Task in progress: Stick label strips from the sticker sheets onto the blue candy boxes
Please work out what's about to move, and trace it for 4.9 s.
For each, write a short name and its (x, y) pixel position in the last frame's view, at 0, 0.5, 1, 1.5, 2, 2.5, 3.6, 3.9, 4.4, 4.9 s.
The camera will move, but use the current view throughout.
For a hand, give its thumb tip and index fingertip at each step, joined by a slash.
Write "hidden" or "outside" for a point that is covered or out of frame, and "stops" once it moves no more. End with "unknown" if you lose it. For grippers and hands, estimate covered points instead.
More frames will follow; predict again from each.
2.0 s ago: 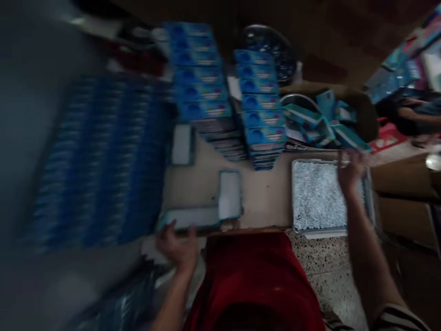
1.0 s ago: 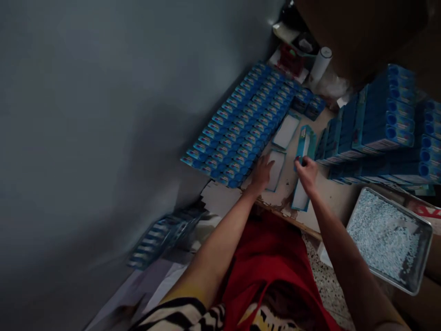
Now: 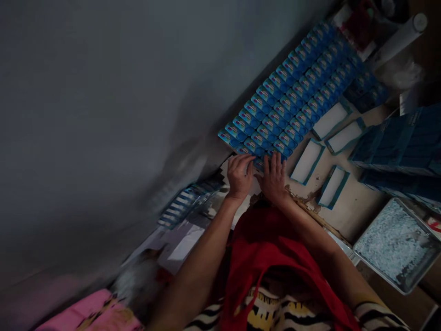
shallow teal cardboard tray: (333, 187) (333, 187) (333, 187) (326, 178) (324, 186) hidden (331, 184) hidden hidden hidden
bunch of blue candy boxes: (265, 164) (264, 165) (309, 192) (343, 181) (335, 174) (342, 171) stops
bunch of blue candy boxes: (285, 145) (285, 145) (285, 145) (285, 145) (285, 145) (285, 145) (320, 199) (330, 194) (332, 185) (330, 187)
left hand: (251, 161)/(255, 158) (244, 175)/(246, 171) (299, 216)/(302, 219) (311, 199)/(310, 199) (311, 198)/(309, 199) (301, 203)/(305, 200) (289, 196)/(288, 194) (322, 206)/(319, 194) (319, 190)/(317, 183) (285, 181)/(282, 176)
right hand: (256, 173)/(267, 154) (261, 174)/(264, 154) (303, 207)/(319, 180) (340, 191)/(352, 172) (333, 184)/(338, 164) (302, 163)/(316, 142) (311, 211)/(310, 196) (315, 204)/(318, 192) (316, 201)/(327, 180) (284, 133)/(297, 114)

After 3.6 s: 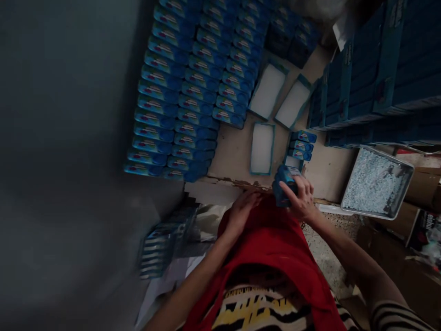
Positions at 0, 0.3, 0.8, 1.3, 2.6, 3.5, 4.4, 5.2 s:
shallow teal cardboard tray: (262, 148) (262, 148) (262, 148) (262, 148) (260, 159) (259, 158) hidden hidden
bunch of blue candy boxes: (287, 184) (298, 172) (295, 164) (295, 169) stops
bunch of blue candy boxes: (230, 107) (230, 107) (230, 107) (227, 109) (261, 137) (265, 129) stops
bunch of blue candy boxes: (238, 74) (238, 74) (238, 74) (238, 74) (238, 74) (236, 74) (262, 163) (259, 160)
left hand: (256, 194)/(258, 189) (294, 189)/(289, 176) (286, 174)/(283, 166) (244, 181)/(241, 176) (253, 158)/(251, 147) (236, 181)/(233, 172) (258, 181)/(253, 167) (251, 137)/(242, 126)
right hand: (284, 199)/(277, 185) (290, 186)/(287, 174) (288, 185)/(291, 159) (217, 125)/(218, 95) (258, 151)/(255, 118) (224, 75)/(230, 40) (259, 175)/(253, 160) (236, 38)/(258, 10)

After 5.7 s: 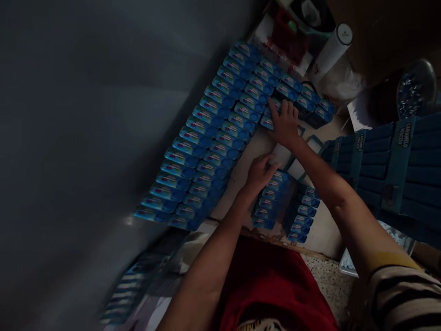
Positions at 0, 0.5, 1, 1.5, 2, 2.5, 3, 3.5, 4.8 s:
bunch of blue candy boxes: (274, 116) (299, 122) (293, 134) (290, 131) (295, 129) stops
bunch of blue candy boxes: (187, 213) (187, 213) (187, 213) (187, 213) (187, 213) (187, 213) (199, 215) (185, 240) (282, 156)
left hand: (279, 162)/(278, 156) (274, 153)/(274, 142) (271, 153)/(274, 140) (272, 154)/(275, 141) (256, 201)/(260, 194) (152, 230)/(154, 220) (185, 213)/(185, 207) (178, 262)/(177, 257) (277, 174)/(274, 153)
right hand: (259, 122)/(271, 98) (288, 134)/(310, 101) (288, 142)/(303, 115) (279, 139)/(291, 112) unknown

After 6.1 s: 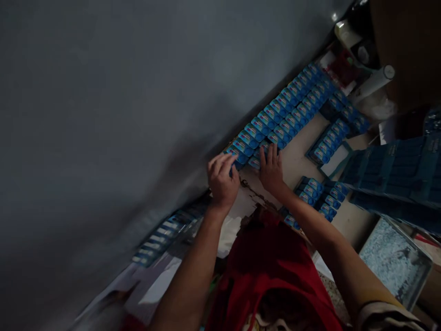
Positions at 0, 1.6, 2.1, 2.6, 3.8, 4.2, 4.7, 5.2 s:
shallow teal cardboard tray: (336, 160) (331, 168) (335, 165) (336, 162) hidden hidden hidden hidden
bunch of blue candy boxes: (260, 157) (340, 152) (342, 145) (351, 145) stops
bunch of blue candy boxes: (282, 134) (282, 134) (282, 134) (282, 134) (344, 167) (342, 165) (337, 164) (334, 166)
left hand: (234, 165)/(238, 156) (325, 180)/(324, 183) (327, 178)/(327, 183) (306, 200)/(312, 198) (296, 190)/(300, 189) (305, 181)/(306, 179) (325, 182)/(325, 175) (324, 184)/(323, 170)
right hand: (254, 167)/(261, 147) (334, 160)/(343, 143) (334, 151)/(346, 134) (290, 137)/(301, 122) (335, 176)/(359, 158) (336, 172)/(354, 158) (331, 172)/(346, 158) (331, 169)/(338, 153)

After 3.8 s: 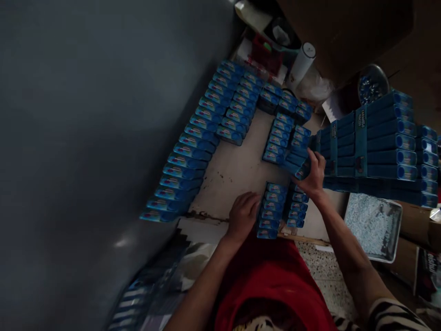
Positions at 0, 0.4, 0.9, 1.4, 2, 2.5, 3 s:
bunch of blue candy boxes: (297, 162) (299, 158) (294, 158) (294, 159) (294, 158) stops
left hand: (257, 203)/(262, 199) (266, 187)/(268, 184) (288, 180)/(287, 171) (289, 181)/(286, 166) (287, 182)/(284, 166) (268, 194)/(263, 186) (297, 243)/(291, 240)
right hand: (292, 174)/(307, 149) (294, 167)/(307, 146) (291, 168)/(299, 149) (291, 164)/(292, 146) (288, 164)/(290, 144) (287, 162)/(294, 143) (315, 187)/(312, 182)

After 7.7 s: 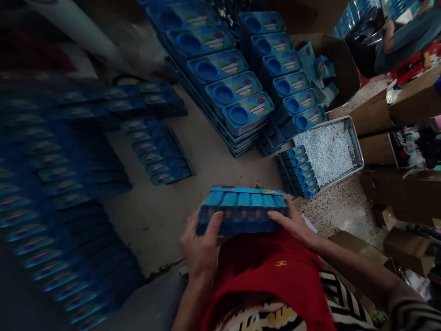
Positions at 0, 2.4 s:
left hand: (219, 212)/(213, 207) (335, 175)/(353, 150)

